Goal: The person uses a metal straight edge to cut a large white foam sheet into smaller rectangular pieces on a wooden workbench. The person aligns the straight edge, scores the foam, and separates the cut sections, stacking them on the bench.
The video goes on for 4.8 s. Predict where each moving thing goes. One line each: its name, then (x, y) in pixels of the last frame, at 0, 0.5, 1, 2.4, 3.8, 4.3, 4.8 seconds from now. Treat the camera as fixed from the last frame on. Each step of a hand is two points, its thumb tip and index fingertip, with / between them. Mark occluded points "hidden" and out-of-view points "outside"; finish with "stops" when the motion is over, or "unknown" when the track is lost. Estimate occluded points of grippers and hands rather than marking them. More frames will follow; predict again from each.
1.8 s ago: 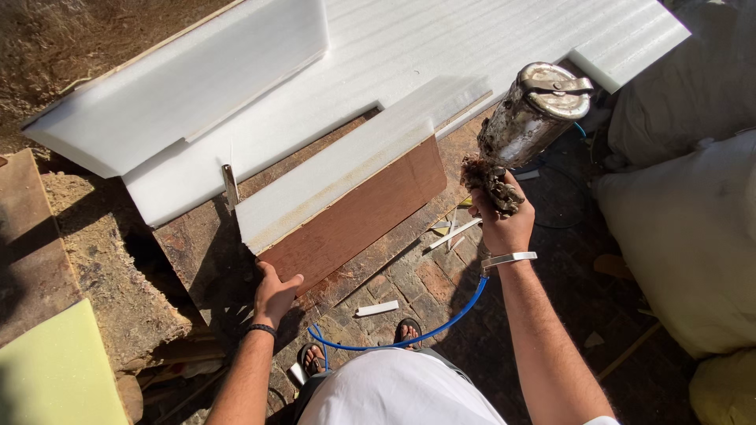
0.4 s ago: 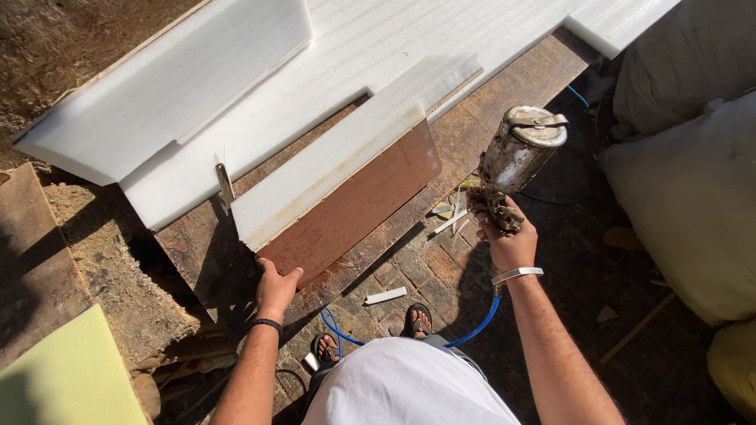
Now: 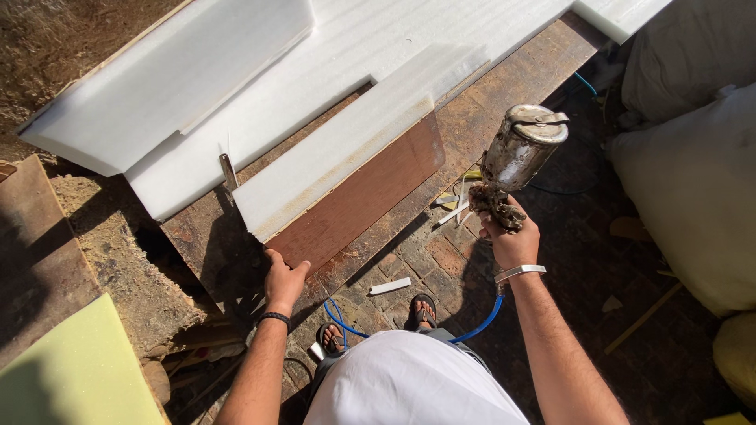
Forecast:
metal spray gun with cup: (515, 162) (492, 180) (460, 194) (377, 222) (405, 208) (402, 219) (447, 203)
left hand: (307, 264)/(262, 250) (303, 269)/(267, 251) (297, 267)/(270, 251) (281, 307)/(274, 296) (289, 308)/(289, 300) (298, 305)/(298, 296) (300, 304)/(300, 295)
right hand: (481, 218)/(495, 193) (463, 234)/(471, 212) (437, 253)/(443, 231) (379, 285)/(379, 256) (390, 275)/(392, 260) (397, 290)/(398, 273) (427, 266)/(431, 249)

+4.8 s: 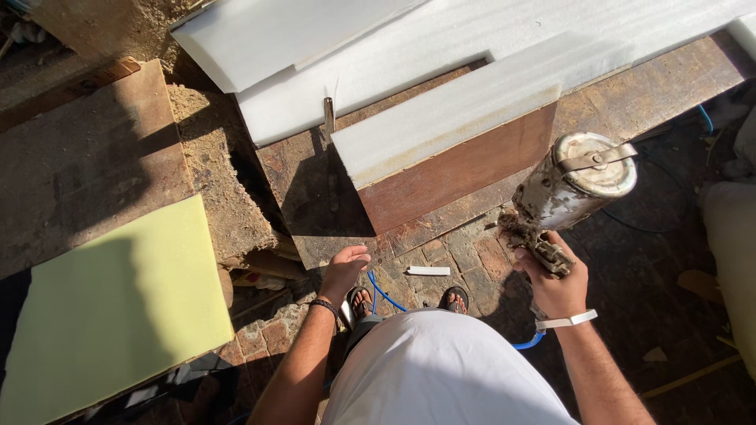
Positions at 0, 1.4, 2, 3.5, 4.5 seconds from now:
metal spray gun with cup: (560, 195) (500, 197) (558, 189) (656, 204) (687, 209)
left hand: (367, 257)/(366, 249) (376, 264)/(374, 256) (378, 259)/(375, 251) (384, 257)/(381, 249) (389, 256)/(386, 248)
right hand: (519, 252)/(525, 237) (476, 267)/(479, 245) (521, 256)/(532, 230) (577, 252)/(589, 240) (602, 249)/(616, 233)

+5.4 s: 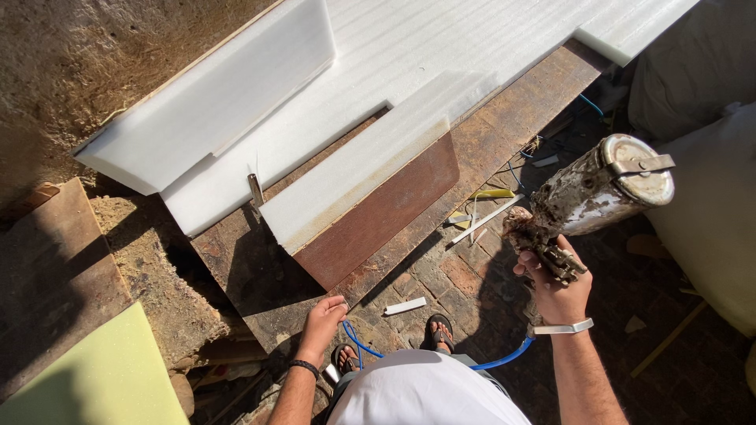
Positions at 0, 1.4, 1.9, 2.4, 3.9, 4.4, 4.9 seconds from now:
metal spray gun with cup: (581, 198) (498, 221) (541, 202) (581, 202) (564, 204) (576, 196) (446, 212)
right hand: (520, 253)/(529, 236) (466, 291)/(471, 262) (501, 263)/(510, 239) (523, 250)/(534, 229) (514, 259)/(528, 239) (512, 250)/(522, 234) (432, 291)/(431, 277)

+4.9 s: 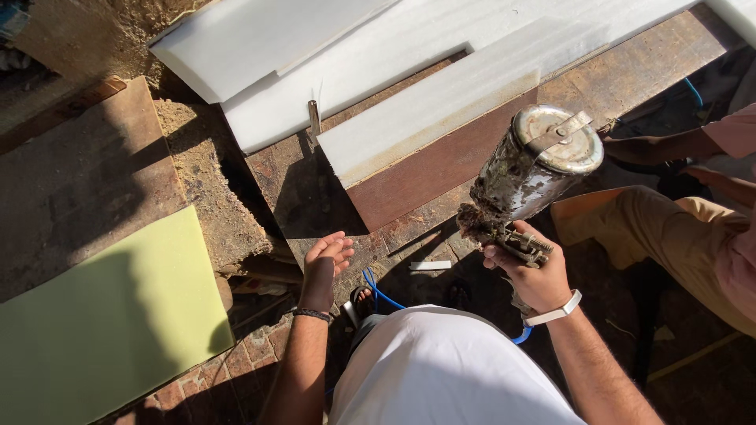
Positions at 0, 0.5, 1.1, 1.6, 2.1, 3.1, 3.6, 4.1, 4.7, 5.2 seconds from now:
metal spray gun with cup: (526, 172) (501, 188) (472, 194) (511, 169) (569, 154) (555, 119) (293, 164) (233, 175) (233, 186) (233, 186)
left hand: (338, 242)/(344, 234) (333, 252)/(337, 245) (334, 248)/(338, 242) (328, 250)/(333, 244) (338, 243)/(344, 236) (413, 258)/(406, 241) (327, 244)/(324, 230) (265, 226)/(268, 223) (277, 215)/(268, 205) (348, 143)/(356, 156)
right hand: (490, 252)/(491, 238) (475, 262)/(476, 238) (467, 262)/(467, 231) (489, 243)/(496, 214) (519, 225)/(525, 213) (507, 192)/(508, 175) (331, 253)/(320, 200) (320, 224)/(322, 207) (331, 210)/(336, 198) (383, 220)/(387, 205)

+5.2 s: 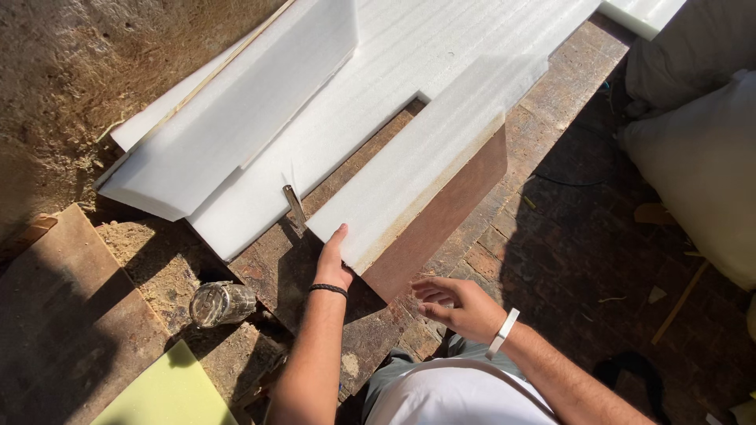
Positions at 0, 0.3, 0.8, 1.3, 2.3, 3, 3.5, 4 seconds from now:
L-shaped wooden panel with white foam padding: (428, 181) (448, 181) (492, 197) (563, 122) (533, 25) (516, 43) (510, 44) (519, 50)
left hand: (342, 224)/(349, 230) (370, 267)/(359, 261) (396, 315)/(372, 302) (430, 211)/(410, 193) (492, 104)/(468, 84) (484, 109)/(461, 92) (483, 109)/(460, 93) (488, 106)/(466, 90)
right hand: (421, 306)/(414, 285) (506, 236)/(497, 214) (510, 182)/(473, 130) (614, 119)/(595, 72) (578, 17)/outside (571, 27)/outside (571, 27)/outside (574, 31)/(564, 2)

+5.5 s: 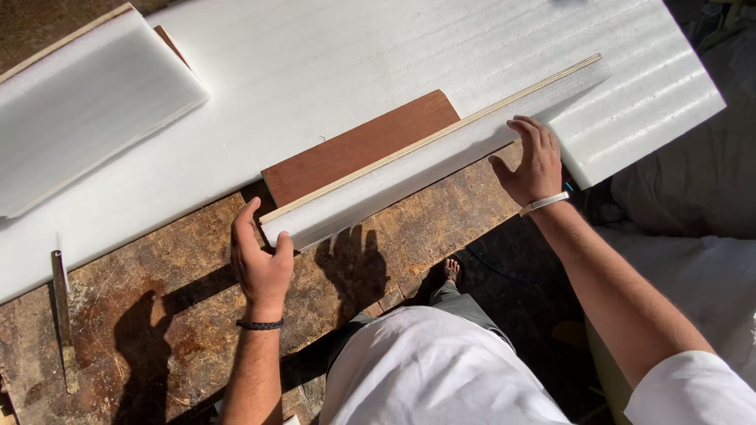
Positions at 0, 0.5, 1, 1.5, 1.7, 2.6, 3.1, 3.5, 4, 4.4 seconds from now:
L-shaped wooden panel with white foam padding: (408, 165) (408, 157) (405, 142) (400, 149) (399, 155) (405, 154) (415, 154) (415, 154) (410, 176) (402, 177)
left hand: (289, 231)/(263, 200) (519, 154)/(501, 97) (503, 127)/(475, 84) (499, 138)/(475, 97) (498, 142)/(475, 105) (503, 138)/(492, 90) (354, 256)/(349, 250) (268, 235)/(270, 228) (270, 191)/(269, 176) (252, 191)/(249, 155)
right hand: (495, 162)/(511, 125) (543, 166)/(556, 132) (539, 173)/(547, 131) (537, 174)/(547, 133) (537, 174)/(547, 133) (539, 172)/(547, 131) (499, 183)/(497, 177) (302, 214)/(290, 195) (290, 248)/(275, 214) (285, 239)/(280, 206)

